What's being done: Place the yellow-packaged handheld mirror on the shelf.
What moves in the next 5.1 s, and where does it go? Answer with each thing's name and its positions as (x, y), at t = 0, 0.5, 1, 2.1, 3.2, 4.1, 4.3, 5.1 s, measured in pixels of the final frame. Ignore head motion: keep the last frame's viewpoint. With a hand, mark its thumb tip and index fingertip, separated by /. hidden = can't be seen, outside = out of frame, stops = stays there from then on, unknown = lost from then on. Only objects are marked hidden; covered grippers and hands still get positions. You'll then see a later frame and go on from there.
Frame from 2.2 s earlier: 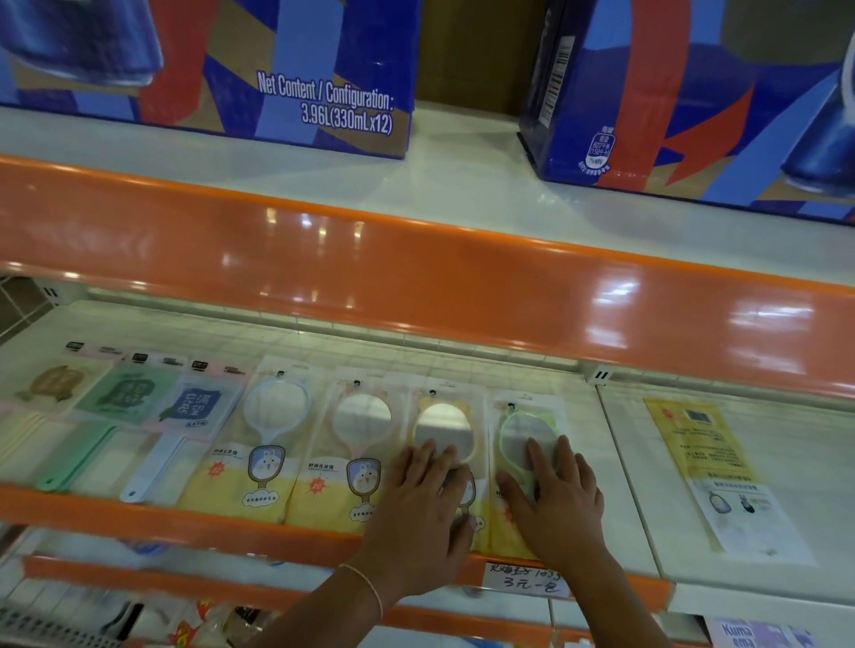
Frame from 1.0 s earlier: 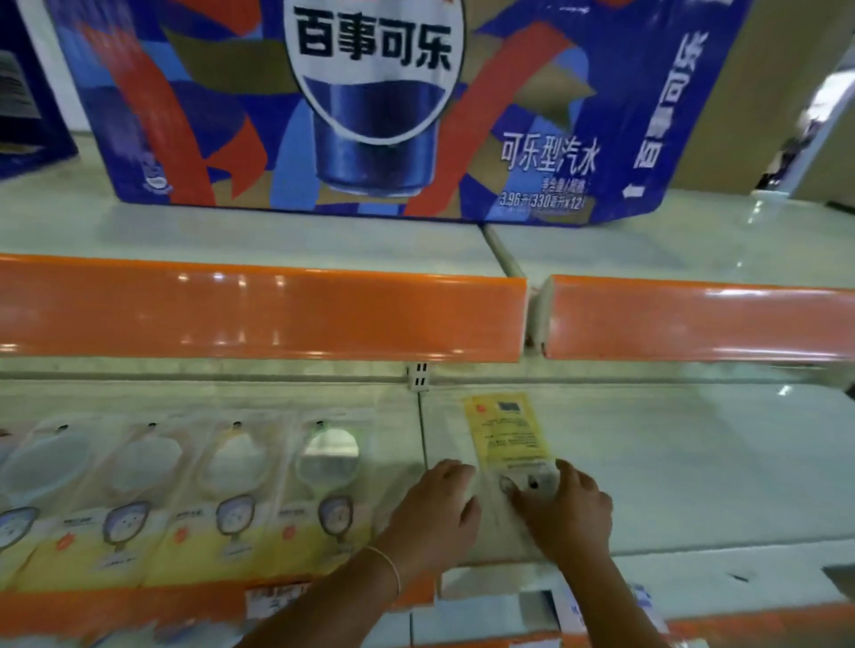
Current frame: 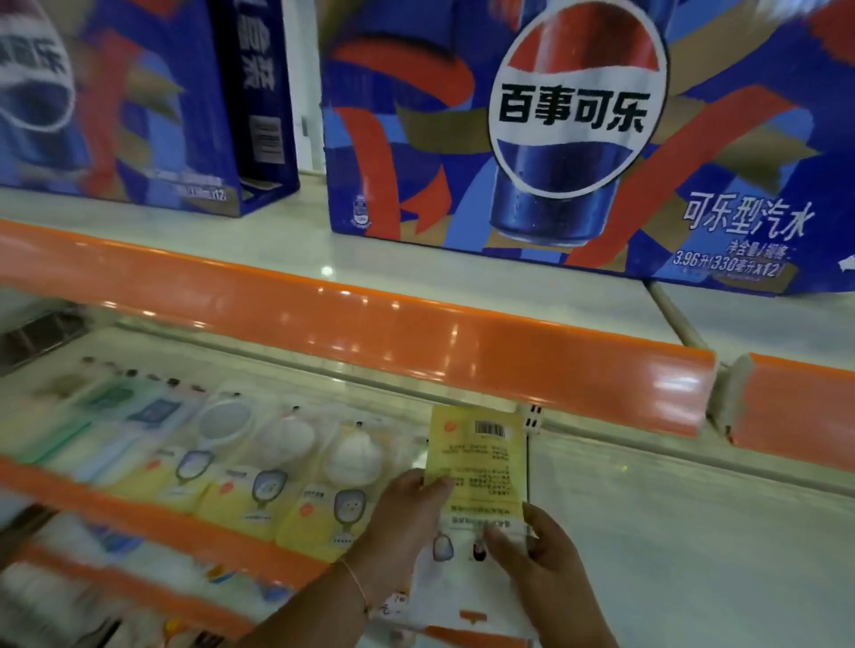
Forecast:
green handheld mirror in yellow packaging: (474, 514) (369, 492) (329, 473) (358, 518) (416, 501) stops
left hand: (456, 473)/(460, 486) (346, 450)/(350, 474) (314, 438)/(323, 451) (358, 499)/(366, 491) (352, 538)/(373, 511) (354, 559)/(375, 521) (355, 558)/(376, 520) (356, 566)/(375, 511)
right hand: (484, 530)/(485, 511) (404, 502)/(395, 517) (366, 494)/(378, 501) (385, 523)/(402, 494) (421, 510)/(456, 502) (452, 524)/(456, 527) stops

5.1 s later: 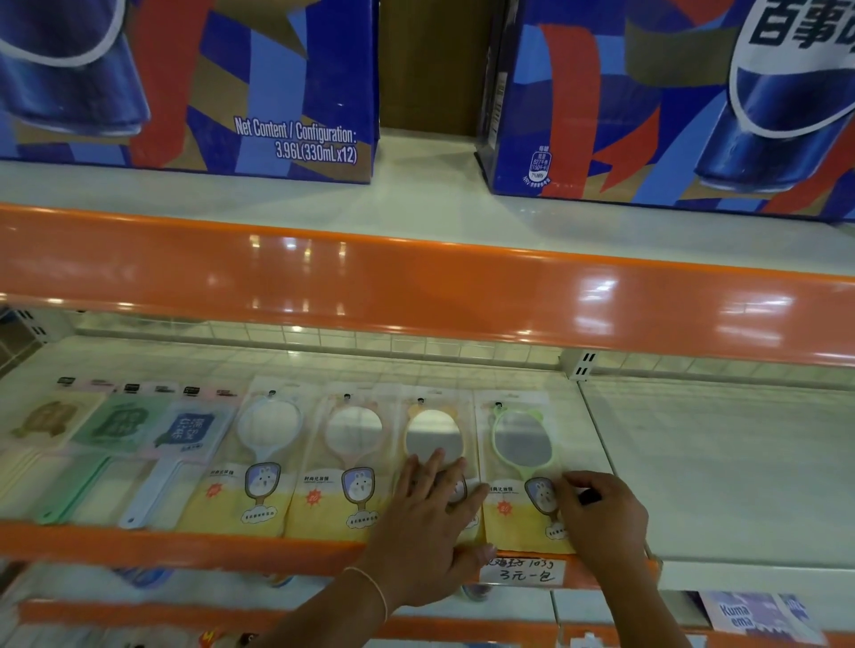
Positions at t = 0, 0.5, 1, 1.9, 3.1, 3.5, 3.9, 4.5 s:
left hand: (491, 544)/(482, 486) (493, 541)/(477, 471) (494, 512)/(477, 459) (474, 504)/(462, 464) (270, 480)/(285, 434) (279, 476)/(285, 436) (229, 443)/(229, 421) (181, 406)/(170, 382)
right hand: (558, 479)/(562, 479) (563, 476)/(563, 476) (554, 477)/(562, 461) (557, 477)/(559, 462) (350, 482)/(365, 466) stops

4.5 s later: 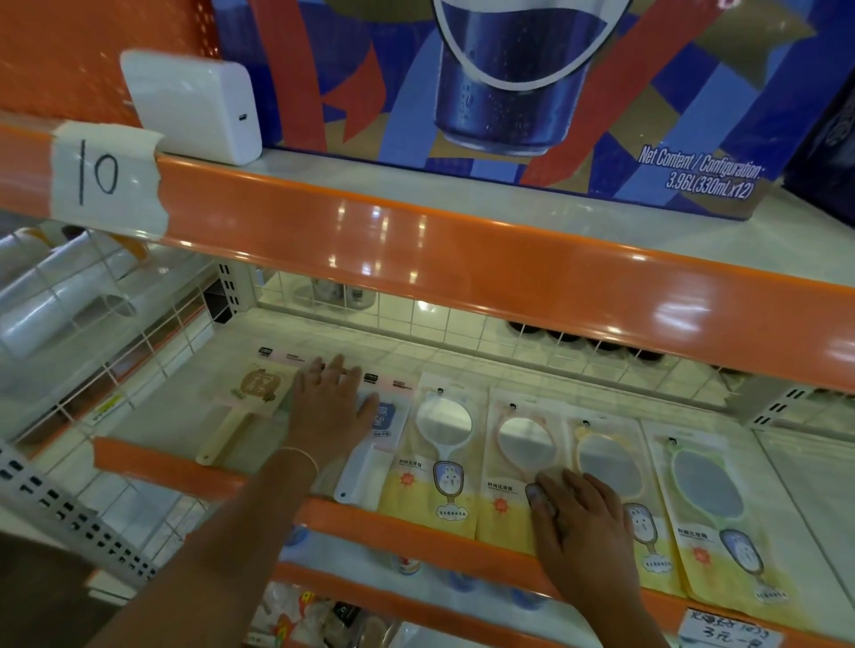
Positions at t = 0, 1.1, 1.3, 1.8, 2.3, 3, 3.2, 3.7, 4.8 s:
left hand: (375, 392)/(357, 367) (317, 387)/(297, 360) (314, 386)/(296, 358) (452, 452)/(438, 408) (494, 495)/(482, 453) (500, 496)/(480, 470) (503, 493)/(483, 480) (512, 523)/(492, 504) (448, 526)/(445, 511)
right hand: (540, 501)/(542, 486) (538, 501)/(543, 486) (538, 501)/(543, 486) (539, 498)/(546, 489) (538, 501)/(541, 494) (553, 503)/(540, 498) (575, 516)/(562, 513) (589, 542)/(581, 551) (573, 543)/(567, 542)

